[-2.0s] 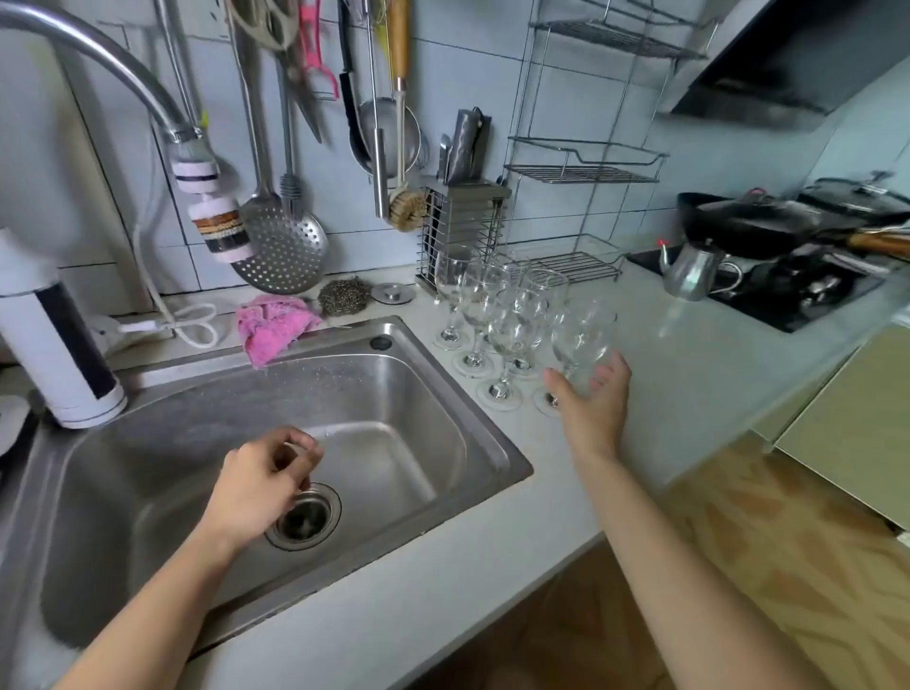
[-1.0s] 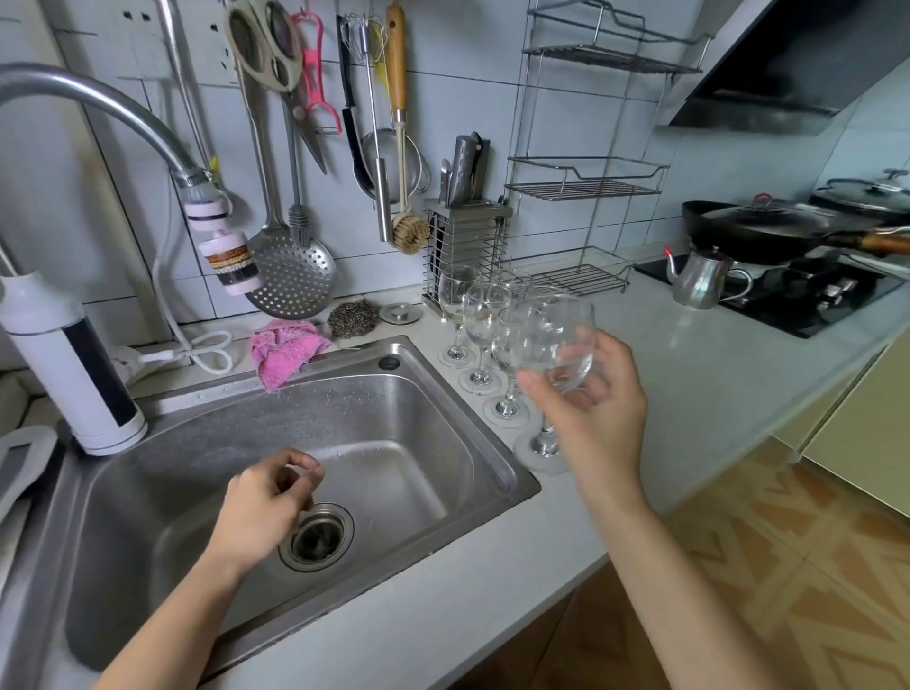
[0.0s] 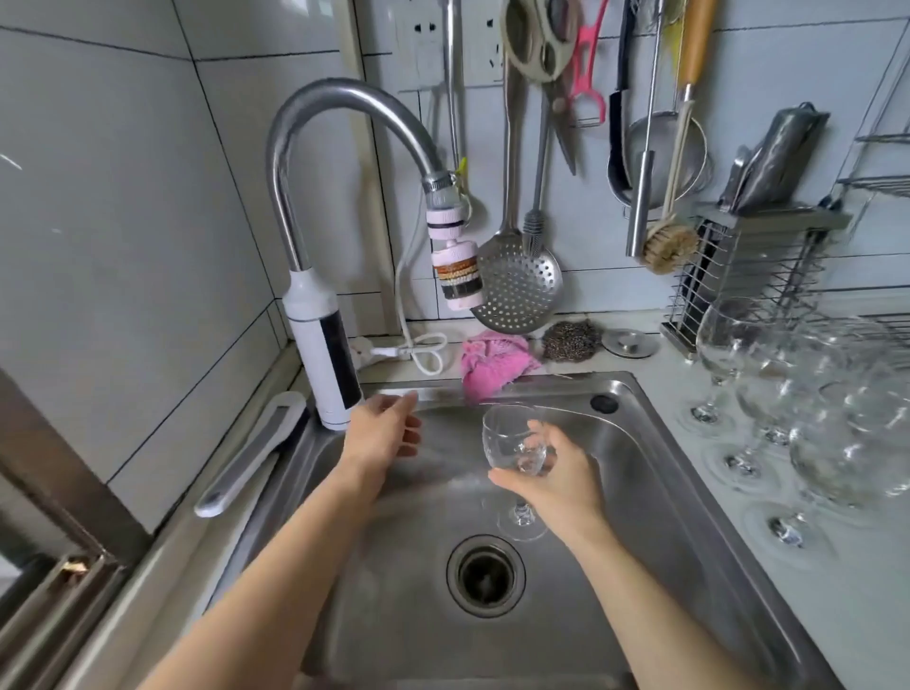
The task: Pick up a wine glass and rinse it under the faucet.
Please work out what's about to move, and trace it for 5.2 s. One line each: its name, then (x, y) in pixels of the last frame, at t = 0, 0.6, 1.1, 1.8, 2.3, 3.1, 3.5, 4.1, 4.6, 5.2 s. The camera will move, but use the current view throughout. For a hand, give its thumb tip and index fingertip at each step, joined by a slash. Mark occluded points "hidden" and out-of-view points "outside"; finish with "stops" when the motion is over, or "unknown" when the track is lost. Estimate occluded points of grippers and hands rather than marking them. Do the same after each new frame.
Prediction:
clear wine glass: (516, 462) (517, 456) (517, 455) (516, 456) (515, 457) (516, 456) (515, 456) (487, 406) (472, 384) (488, 390)
left hand: (410, 395)/(412, 410) (388, 350)/(395, 367) (394, 361)/(388, 375) (393, 364)/(389, 380) (392, 367)/(383, 379) (392, 369)/(382, 382) (390, 370)/(384, 380) (446, 410)/(464, 382) (482, 408)/(493, 400) (481, 418)/(483, 413)
right hand: (490, 476)/(524, 423) (490, 467)/(530, 415) (491, 464)/(532, 413) (490, 466)/(530, 414) (489, 469)/(528, 418) (489, 469)/(529, 416) (488, 468)/(528, 417) (460, 439)/(491, 375) (471, 427)/(490, 382) (507, 414)/(514, 414)

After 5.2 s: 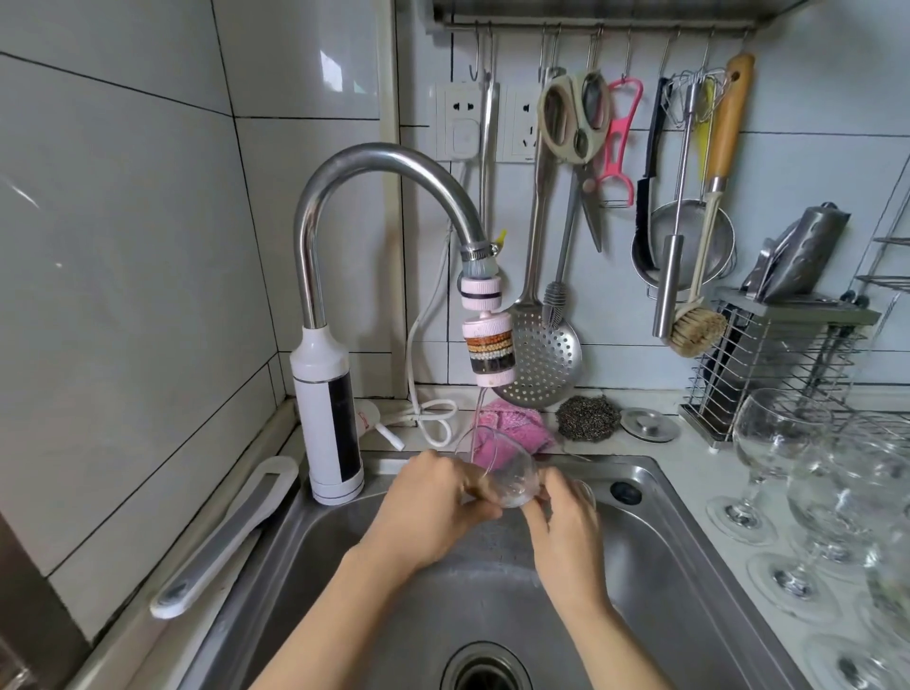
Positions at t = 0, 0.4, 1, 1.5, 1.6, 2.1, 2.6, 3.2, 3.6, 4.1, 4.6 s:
left hand: (499, 507)/(501, 501) (489, 513)/(510, 498) (490, 515)/(511, 501) (500, 494)/(508, 480) (498, 492)/(501, 485) (496, 504)/(498, 505) (509, 502)/(508, 496) (509, 501)/(505, 495) (495, 516)/(514, 504) (505, 503)/(504, 500) (498, 511)/(511, 507)
right hand: (524, 501)/(534, 503) (520, 506)/(526, 503) (507, 515)/(518, 511) (505, 518)/(523, 516) (505, 510)/(520, 510) (508, 519)/(515, 515) (505, 516)/(516, 511) (511, 510)/(526, 507) (514, 518)/(522, 500) (502, 519)/(514, 514) (512, 520)/(521, 513)

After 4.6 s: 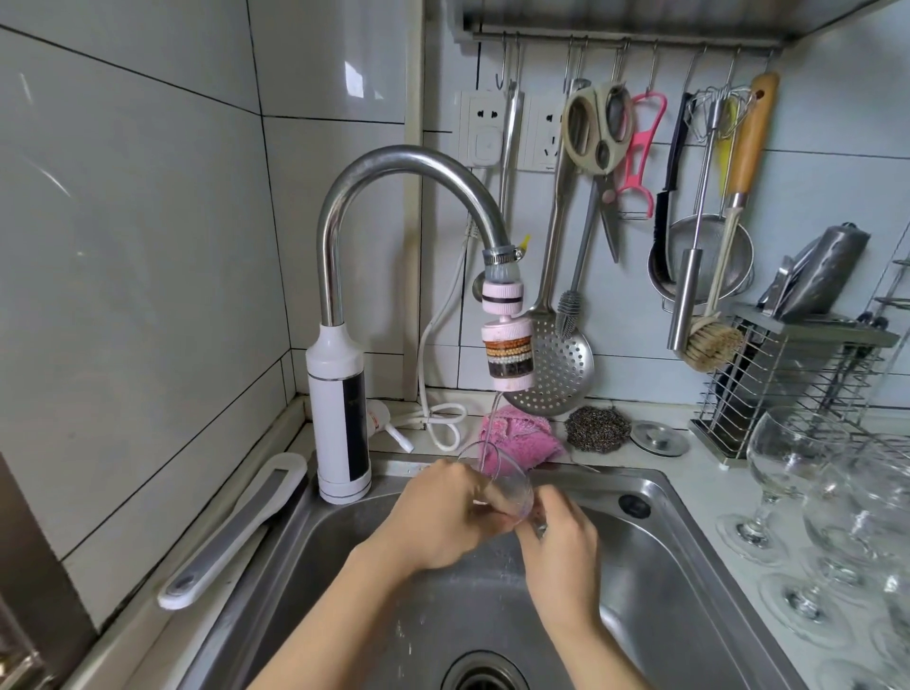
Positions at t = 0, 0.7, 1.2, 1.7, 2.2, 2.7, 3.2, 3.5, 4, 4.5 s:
left hand: (508, 518)/(521, 514) (503, 519)/(534, 499) (499, 506)/(499, 498) (513, 515)/(516, 510) (499, 521)/(512, 515) (501, 514)/(517, 508) (516, 511)/(520, 509) (508, 501)/(497, 494) (517, 503)/(507, 499) (509, 501)/(505, 492)
right hand: (520, 528)/(529, 521) (520, 531)/(532, 519) (514, 521)/(534, 515) (504, 526)/(521, 519) (499, 523)/(514, 516) (509, 525)/(511, 516) (515, 529)/(523, 523) (512, 522)/(527, 521) (509, 527)/(526, 519) (498, 521)/(509, 517)

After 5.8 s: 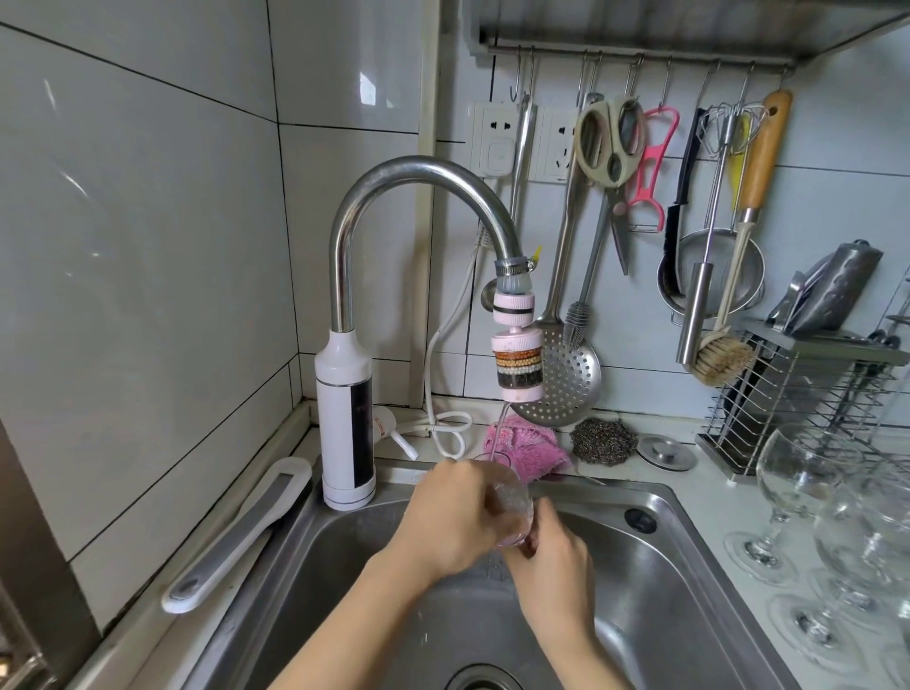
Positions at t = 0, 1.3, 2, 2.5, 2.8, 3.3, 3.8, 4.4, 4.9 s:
clear wine glass: (508, 505) (523, 524) (522, 537) (521, 548) (516, 538) (526, 546) (516, 543) (524, 548) (521, 549)
left hand: (513, 524)/(520, 498) (489, 518)/(521, 527) (482, 513)/(512, 533) (491, 510)/(506, 532) (485, 515)/(505, 516) (500, 530)/(508, 527) (480, 533)/(502, 534) (494, 540)/(511, 541) (486, 542)/(499, 543)
right hand: (503, 539)/(522, 523) (543, 545)/(545, 528) (540, 572)/(566, 574) (532, 585)/(577, 583) (537, 570)/(553, 583) (550, 574)/(573, 587) (537, 580)/(568, 600) (547, 578)/(575, 583) (538, 579)/(572, 592)

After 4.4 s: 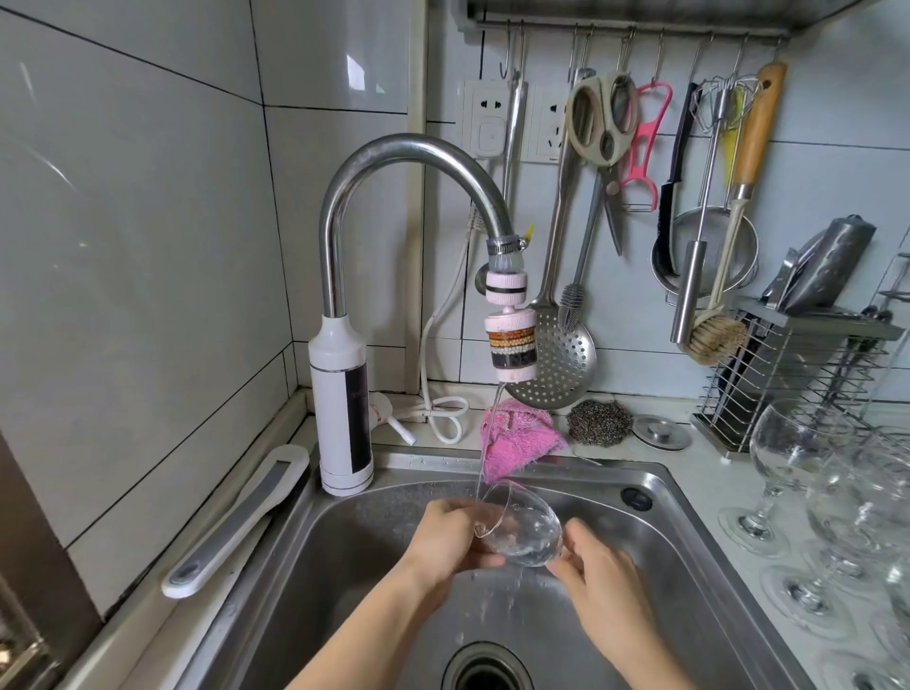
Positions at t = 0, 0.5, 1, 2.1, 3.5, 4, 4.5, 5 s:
clear wine glass: (522, 528) (519, 529) (516, 531) (519, 531) (513, 534) (472, 529) (495, 518) (485, 513)
left hand: (492, 521)/(508, 521) (484, 523)/(497, 524) (487, 527)/(505, 521) (486, 519)/(501, 524) (489, 500)/(512, 505) (446, 458)/(444, 482) (456, 445)/(479, 470) (437, 452)/(470, 477)
right hand: (545, 555)/(572, 560) (536, 557)/(569, 568) (532, 563)/(565, 574) (535, 555)/(563, 569) (523, 568)/(554, 574) (462, 626)/(472, 542) (493, 590)/(486, 558) (502, 592)/(481, 556)

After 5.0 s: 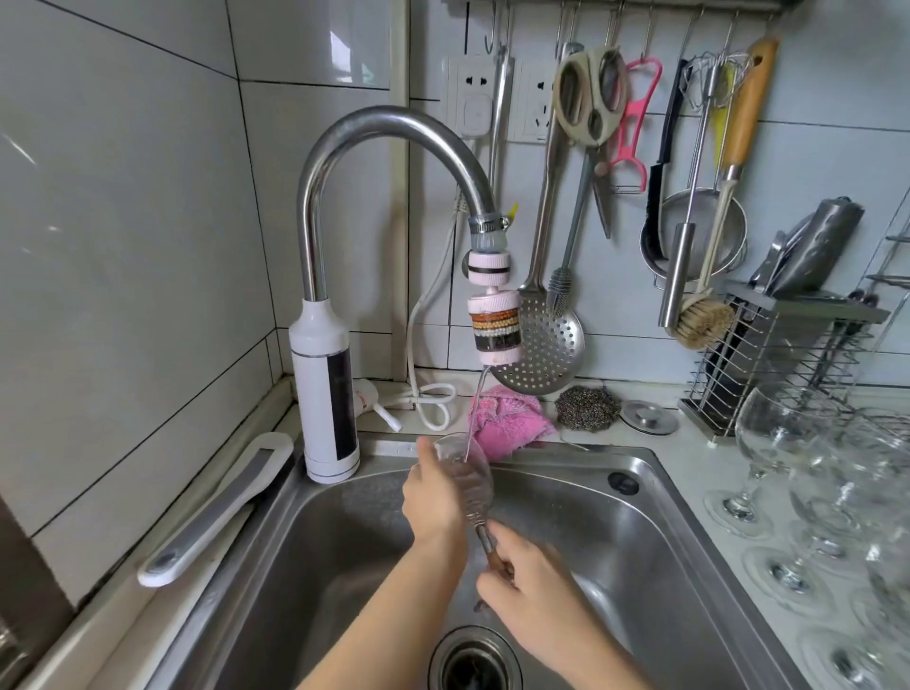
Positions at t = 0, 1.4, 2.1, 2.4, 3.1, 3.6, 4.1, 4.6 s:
left hand: (423, 438)/(457, 463) (480, 425)/(466, 428) (490, 431)/(462, 442) (475, 424)/(465, 448) (479, 428)/(466, 436) (453, 422)/(462, 439) (477, 428)/(459, 425) (445, 433)/(459, 452)
right hand: (486, 576)/(466, 541) (494, 573)/(467, 541) (496, 579)/(472, 551) (493, 572)/(471, 551) (495, 580)/(476, 558) (494, 584)/(478, 559) (474, 584)/(467, 558) (473, 580)/(470, 561)

